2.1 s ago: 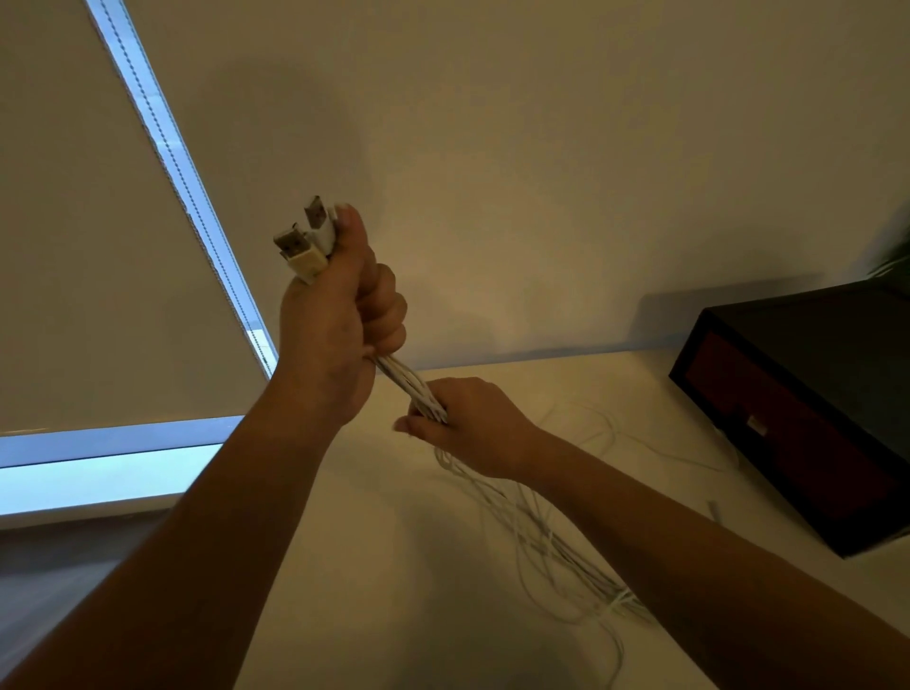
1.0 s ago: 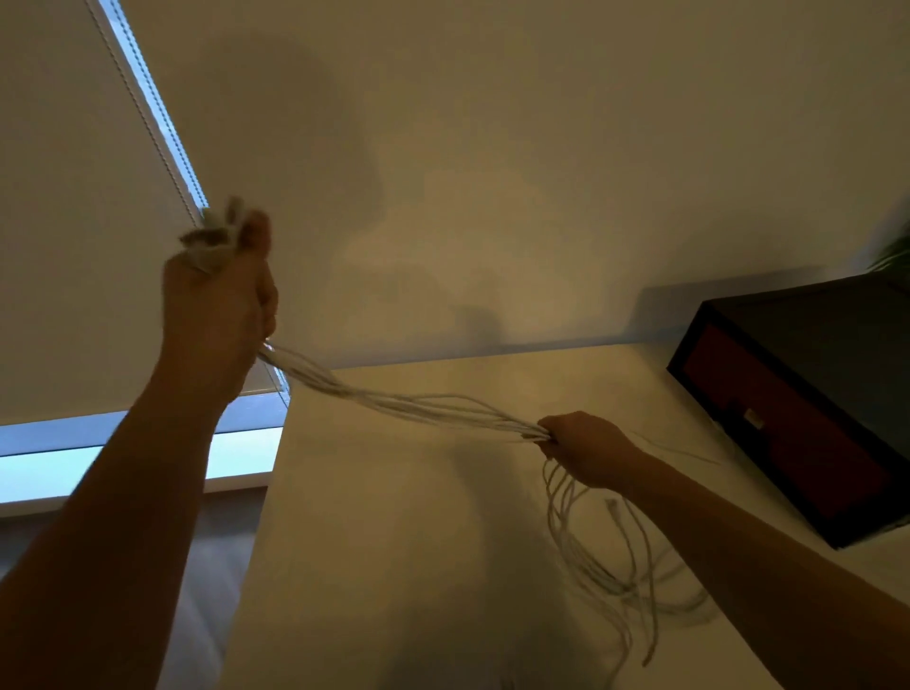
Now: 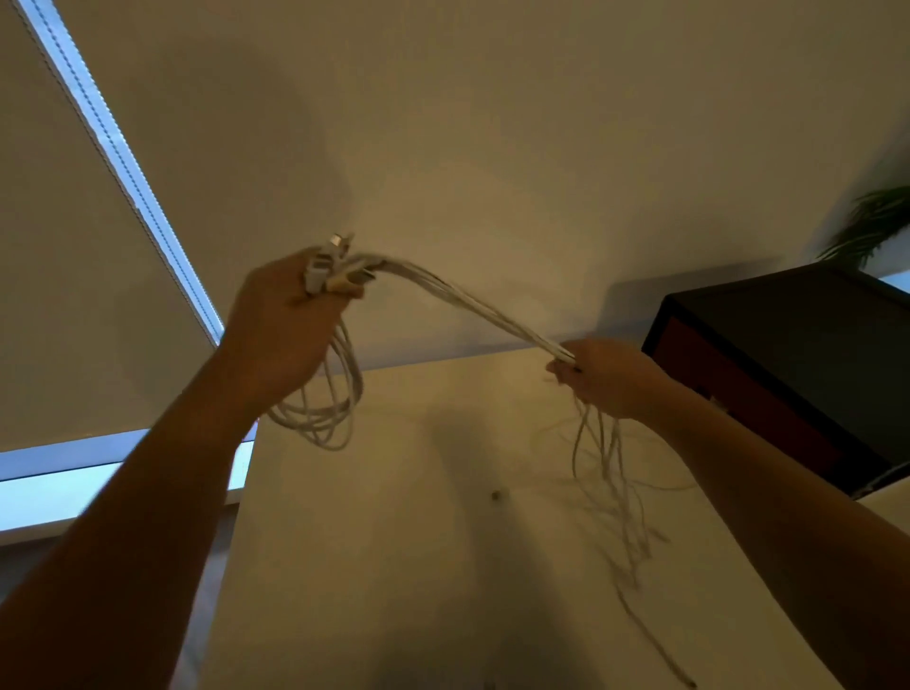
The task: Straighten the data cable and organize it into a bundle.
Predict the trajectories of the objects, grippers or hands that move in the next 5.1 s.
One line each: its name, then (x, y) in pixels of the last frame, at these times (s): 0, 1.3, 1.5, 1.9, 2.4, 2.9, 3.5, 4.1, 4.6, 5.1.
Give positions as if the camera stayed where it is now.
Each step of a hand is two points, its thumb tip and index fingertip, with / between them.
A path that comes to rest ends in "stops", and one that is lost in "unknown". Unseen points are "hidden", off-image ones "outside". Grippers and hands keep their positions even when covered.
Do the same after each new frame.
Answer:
bundle of white data cables: (391, 270) (349, 304) (426, 339) (471, 476) (433, 471) (412, 426) (350, 365) (320, 343) (324, 346) (371, 383)
left hand: (359, 288)/(376, 285) (305, 303)/(312, 308) (400, 307)/(406, 282) (514, 395)/(531, 400) (506, 386)/(474, 405) (460, 331)/(436, 345) (372, 256)/(363, 278) (326, 225)/(322, 268) (337, 234)/(329, 266) (395, 287)/(371, 307)
right hand: (548, 363)/(562, 381) (628, 386)/(654, 411) (572, 389)/(608, 413) (512, 391)/(541, 412) (516, 393)/(545, 408) (526, 380)/(552, 397) (603, 381)/(618, 407) (679, 430)/(679, 444) (706, 524)/(697, 509) (763, 545)/(756, 531)

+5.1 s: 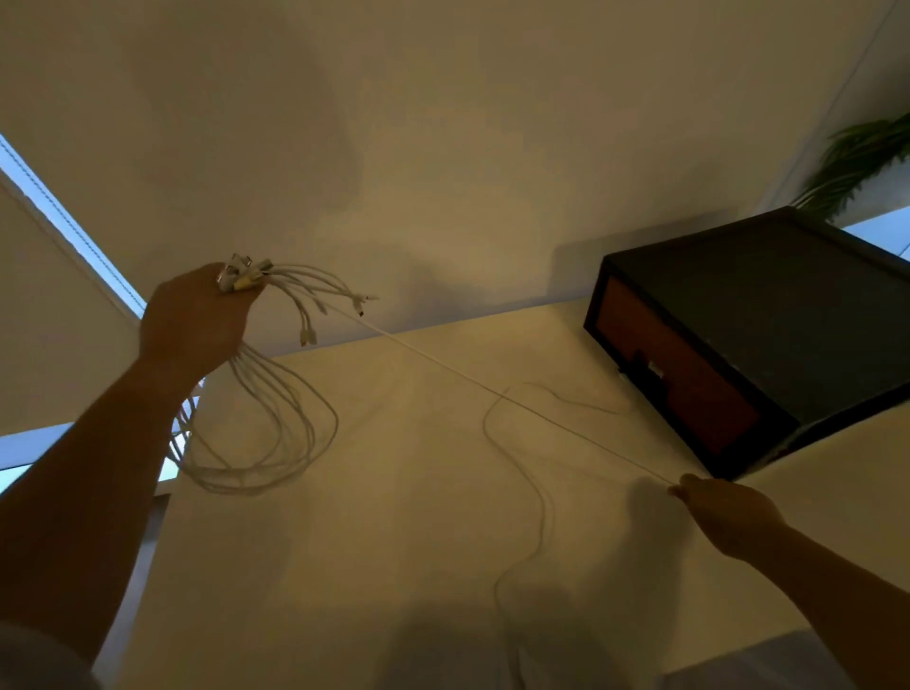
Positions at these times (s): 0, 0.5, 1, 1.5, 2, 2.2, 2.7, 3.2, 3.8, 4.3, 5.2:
bundle of white data cables: (256, 370) (301, 390) (363, 427) (401, 496) (422, 487) (401, 495) (326, 468) (317, 472) (324, 473) (308, 488) (268, 483)
single white USB cable: (542, 505) (542, 505) (542, 505) (585, 467) (597, 402) (573, 389) (429, 438) (374, 456) (339, 434) (316, 372) (295, 398)
left hand: (260, 269)/(245, 292) (350, 304)/(347, 318) (417, 362)/(392, 363) (354, 342)/(372, 356) (389, 298)/(376, 337) (379, 296)/(362, 335) (291, 311)/(318, 337) (301, 324)/(331, 332) (332, 333)/(358, 329) (311, 333)/(331, 347) (251, 289)/(269, 332)
right hand: (683, 506)/(679, 493) (702, 516)/(693, 499) (622, 440)/(610, 409) (607, 421)/(601, 426) (554, 324)/(535, 328) (519, 293)/(510, 311) (380, 350)/(348, 361) (365, 388)/(339, 404) (341, 351)/(327, 375) (344, 368)/(348, 405) (325, 394)/(346, 430)

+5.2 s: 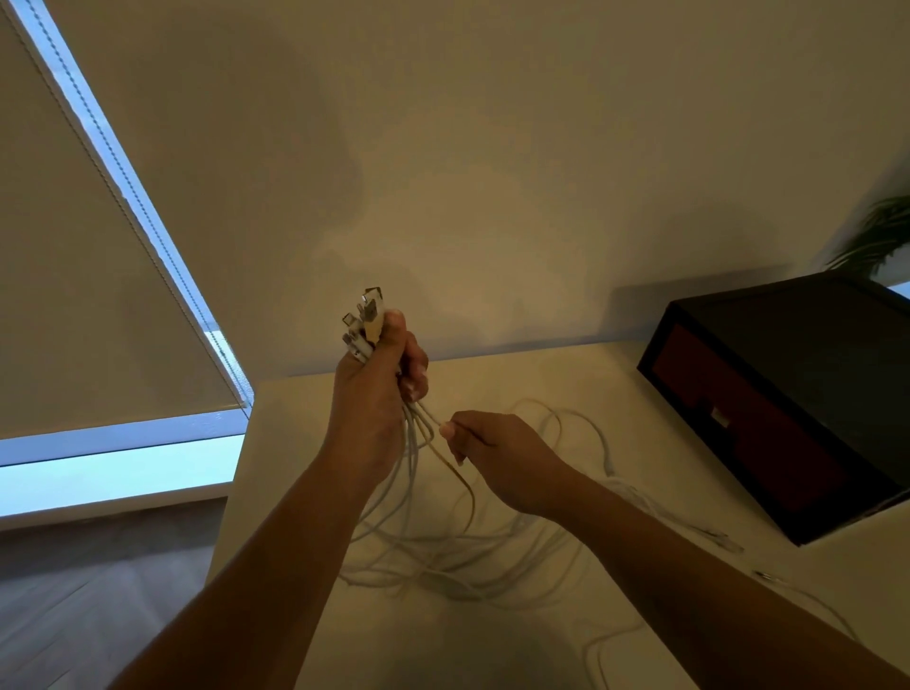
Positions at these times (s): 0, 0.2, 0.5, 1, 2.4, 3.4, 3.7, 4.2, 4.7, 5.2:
bundle of white data cables: (405, 512) (403, 510) (379, 508) (355, 507) (378, 494) (369, 502) (364, 504) (355, 501) (395, 543) (382, 541)
single white USB cable: (441, 425) (431, 430) (455, 430) (495, 434) hidden hidden hidden hidden hidden hidden
left hand: (396, 310)/(413, 356) (390, 307)/(410, 366) (368, 301)/(369, 360) (287, 277)/(298, 342) (356, 304)/(397, 313) (362, 276)/(399, 308) (334, 260)/(373, 297) (272, 242)/(306, 283) (469, 368)/(483, 377) (380, 367)/(406, 378)
right hand: (442, 421)/(461, 460) (432, 423)/(451, 462) (460, 424)/(477, 462) (513, 437)/(525, 466) (419, 375)/(409, 384) (434, 442)/(458, 453) (461, 452)/(485, 464) (536, 449)/(554, 465) (491, 367)/(506, 386) (506, 362)/(523, 383)

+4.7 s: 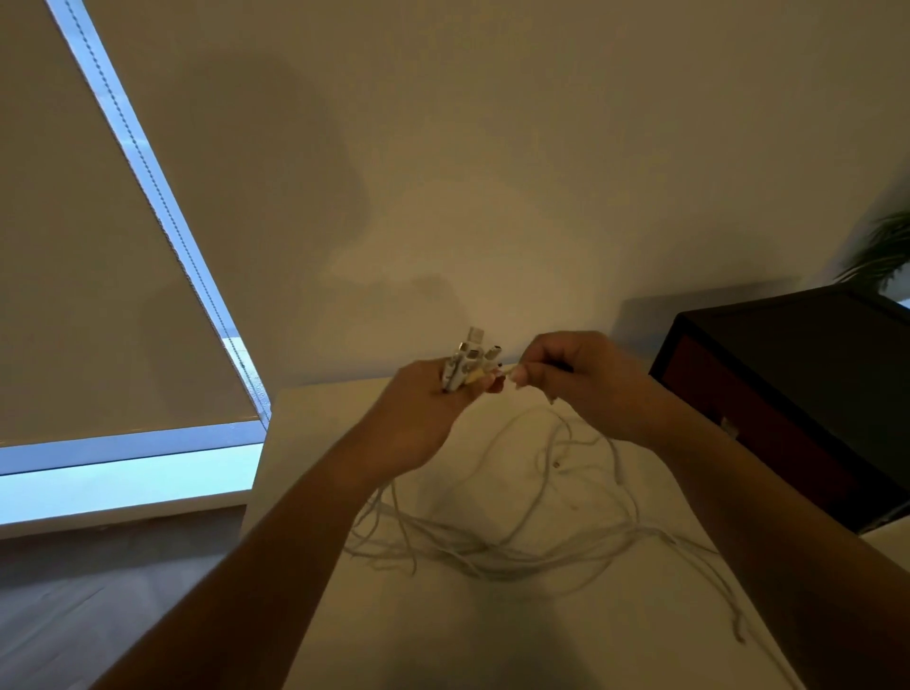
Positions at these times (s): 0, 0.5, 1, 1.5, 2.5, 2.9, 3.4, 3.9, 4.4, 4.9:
bundle of white data cables: (419, 534) (406, 532) (387, 521) (403, 496) (396, 496) (395, 500) (378, 497) (378, 498) (418, 532) (435, 543)
left hand: (488, 370)/(501, 380) (403, 371)/(428, 381) (356, 320)/(380, 316) (407, 284)/(439, 303) (397, 289)/(430, 298) (399, 291)/(430, 308) (347, 264)/(372, 293) (283, 248)/(306, 273) (451, 369)/(470, 367) (491, 388)/(513, 423)
right hand: (508, 369)/(523, 388) (523, 365)/(540, 384) (581, 372)/(594, 393) (421, 414)/(403, 400) (430, 396)/(429, 405) (439, 388)/(434, 402) (497, 400)/(498, 429) (598, 454)/(590, 474) (539, 404)/(557, 440) (554, 372)/(548, 399)

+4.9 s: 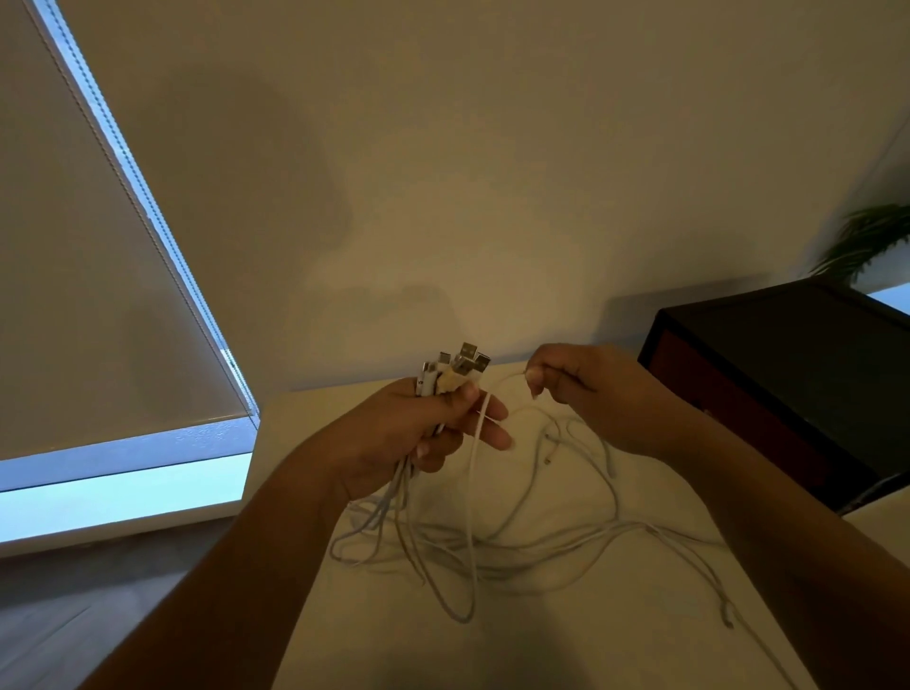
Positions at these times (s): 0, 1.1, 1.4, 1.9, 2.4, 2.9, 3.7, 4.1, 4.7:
left hand: (477, 384)/(499, 417) (475, 429)/(461, 438) (454, 418)/(444, 425) (418, 416)/(402, 422) (432, 389)/(428, 378) (481, 367)/(494, 388) (460, 374)/(466, 394) (462, 380)/(466, 402) (474, 397)/(476, 415)
right hand: (538, 368)/(533, 394) (506, 406)/(533, 422) (533, 387)/(563, 406) (621, 381)/(629, 398) (585, 374)/(576, 381) (535, 374)/(530, 387) (542, 368)/(545, 381) (577, 382)/(585, 402) (494, 392)/(491, 436)

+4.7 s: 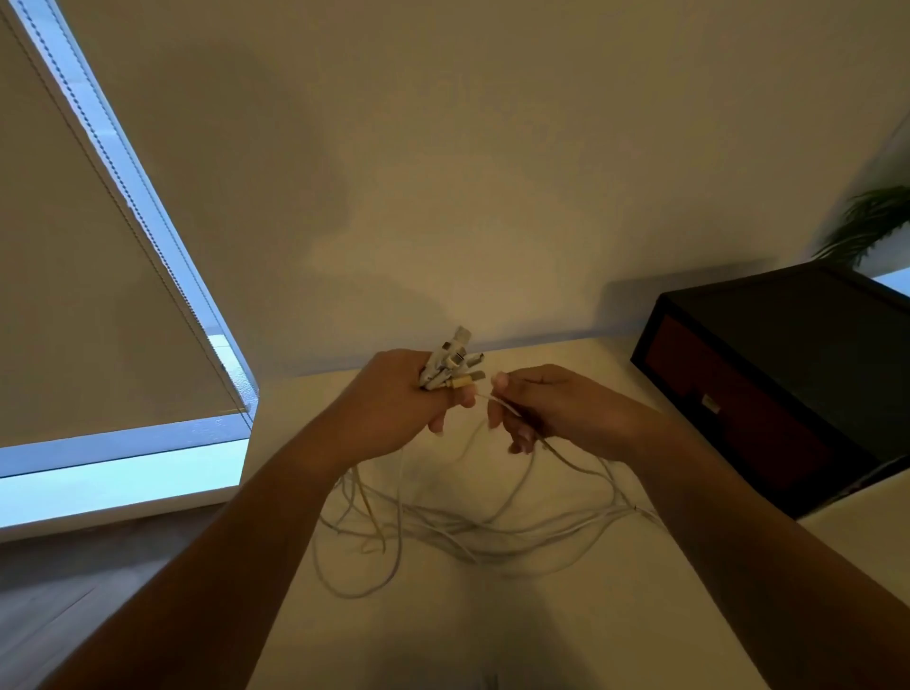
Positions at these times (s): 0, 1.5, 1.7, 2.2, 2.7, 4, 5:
bundle of white data cables: (427, 522) (410, 519) (412, 521) (410, 518) (408, 519) (420, 518) (421, 509)
left hand: (470, 382)/(472, 401) (373, 357)/(383, 374) (370, 360)/(382, 372) (367, 337)/(379, 353) (376, 343)/(386, 354) (403, 369)/(418, 383) (368, 313)/(353, 360)
right hand: (490, 378)/(487, 422) (562, 441)/(549, 446) (573, 416)/(558, 417) (563, 445)/(547, 460) (561, 456)/(545, 459) (583, 390)/(598, 422) (625, 465)/(631, 443)

